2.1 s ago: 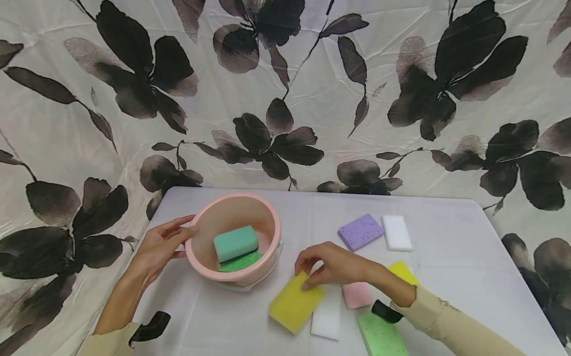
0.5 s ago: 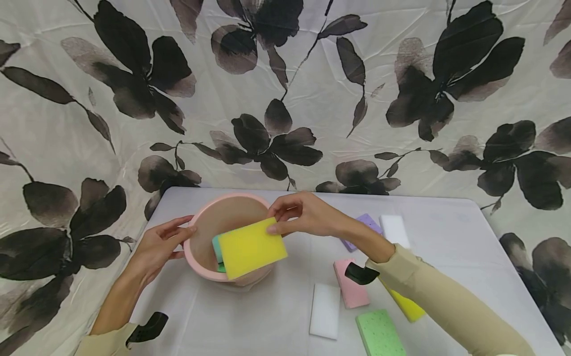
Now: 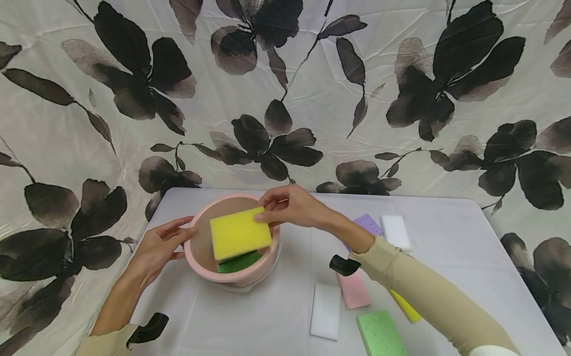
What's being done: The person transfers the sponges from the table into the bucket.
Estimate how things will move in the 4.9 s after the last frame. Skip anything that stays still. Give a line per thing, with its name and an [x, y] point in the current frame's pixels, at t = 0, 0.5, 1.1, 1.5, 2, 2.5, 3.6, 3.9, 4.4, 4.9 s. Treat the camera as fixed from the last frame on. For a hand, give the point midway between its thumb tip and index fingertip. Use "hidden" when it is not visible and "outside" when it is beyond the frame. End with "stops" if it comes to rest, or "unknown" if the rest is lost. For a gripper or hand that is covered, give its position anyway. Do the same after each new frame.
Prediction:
yellow sponge: [240, 233] [236, 243] [239, 253] stops
right hand: [251, 216] [242, 224] [237, 237] [240, 241] [239, 236] [250, 230] [289, 249] [294, 259] [300, 279] [309, 295]

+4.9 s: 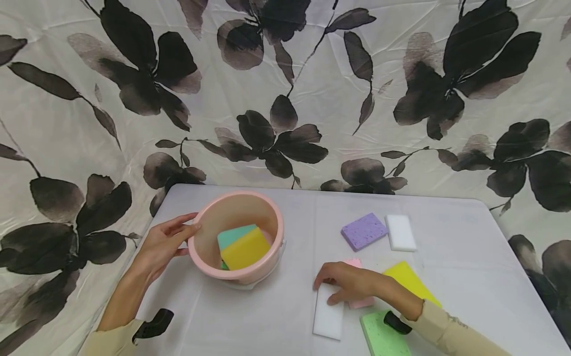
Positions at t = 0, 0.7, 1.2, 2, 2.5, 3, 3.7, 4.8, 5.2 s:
white sponge: [328, 312] [333, 315] [321, 312] [297, 292] [281, 261] [267, 238] [245, 216] [232, 225] [235, 231]
right hand: [313, 294] [320, 296] [318, 293] [302, 273] [290, 245] [278, 225] [257, 207] [234, 212] [237, 213]

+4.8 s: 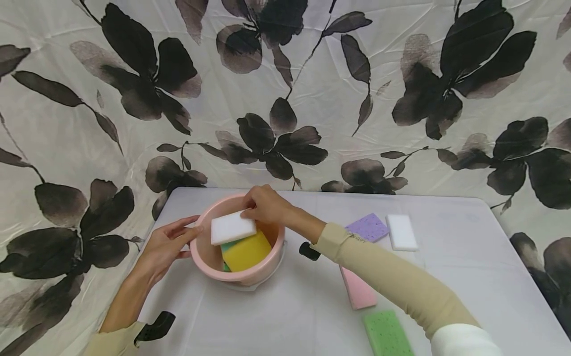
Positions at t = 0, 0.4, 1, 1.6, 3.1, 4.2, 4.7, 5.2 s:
right hand: [235, 214] [238, 215] [242, 219] [254, 213] [326, 234] [346, 270] [345, 270] [345, 262]

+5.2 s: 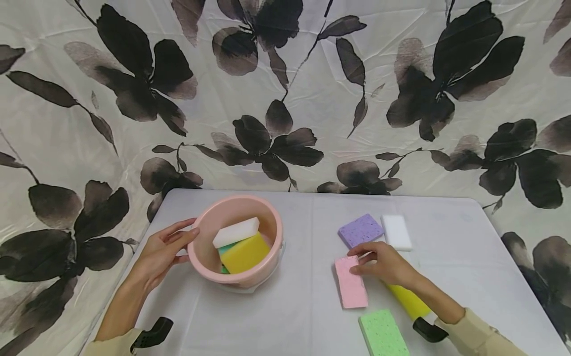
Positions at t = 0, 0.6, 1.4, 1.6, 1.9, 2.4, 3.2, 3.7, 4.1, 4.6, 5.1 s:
pink sponge: [351, 282] [347, 268] [324, 250] [315, 245] [303, 235] [280, 225] [252, 225] [247, 242] [241, 258] stops
right hand: [340, 262] [337, 249] [315, 229] [308, 223] [296, 212] [276, 202] [245, 204] [228, 227] [218, 248] [224, 240] [245, 225]

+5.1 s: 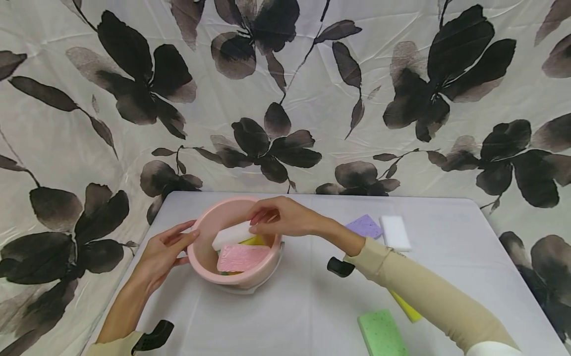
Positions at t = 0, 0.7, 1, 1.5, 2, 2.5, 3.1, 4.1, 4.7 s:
purple sponge: [363, 228] [363, 228] [363, 228] [363, 228] [363, 228] [363, 228] [351, 233] [345, 235] [349, 242]
right hand: [244, 226] [281, 215] [297, 211] [322, 207] [336, 206] [345, 206] [346, 215] [352, 219] [356, 224]

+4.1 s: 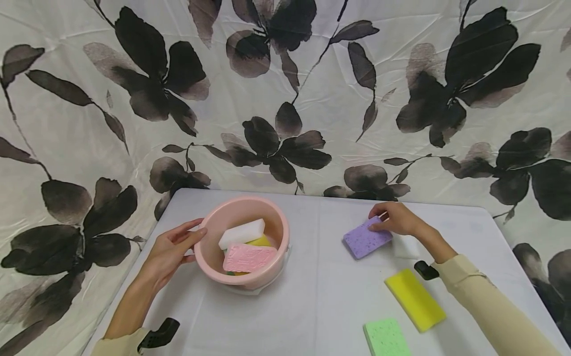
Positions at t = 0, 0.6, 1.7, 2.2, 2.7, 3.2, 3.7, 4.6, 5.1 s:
purple sponge: [368, 237] [370, 245] [346, 211] [328, 197] [301, 192] [275, 199] [252, 209] [248, 227] [248, 227]
right hand: [360, 223] [365, 228] [352, 203] [338, 189] [314, 184] [288, 189] [264, 198] [253, 204] [272, 204]

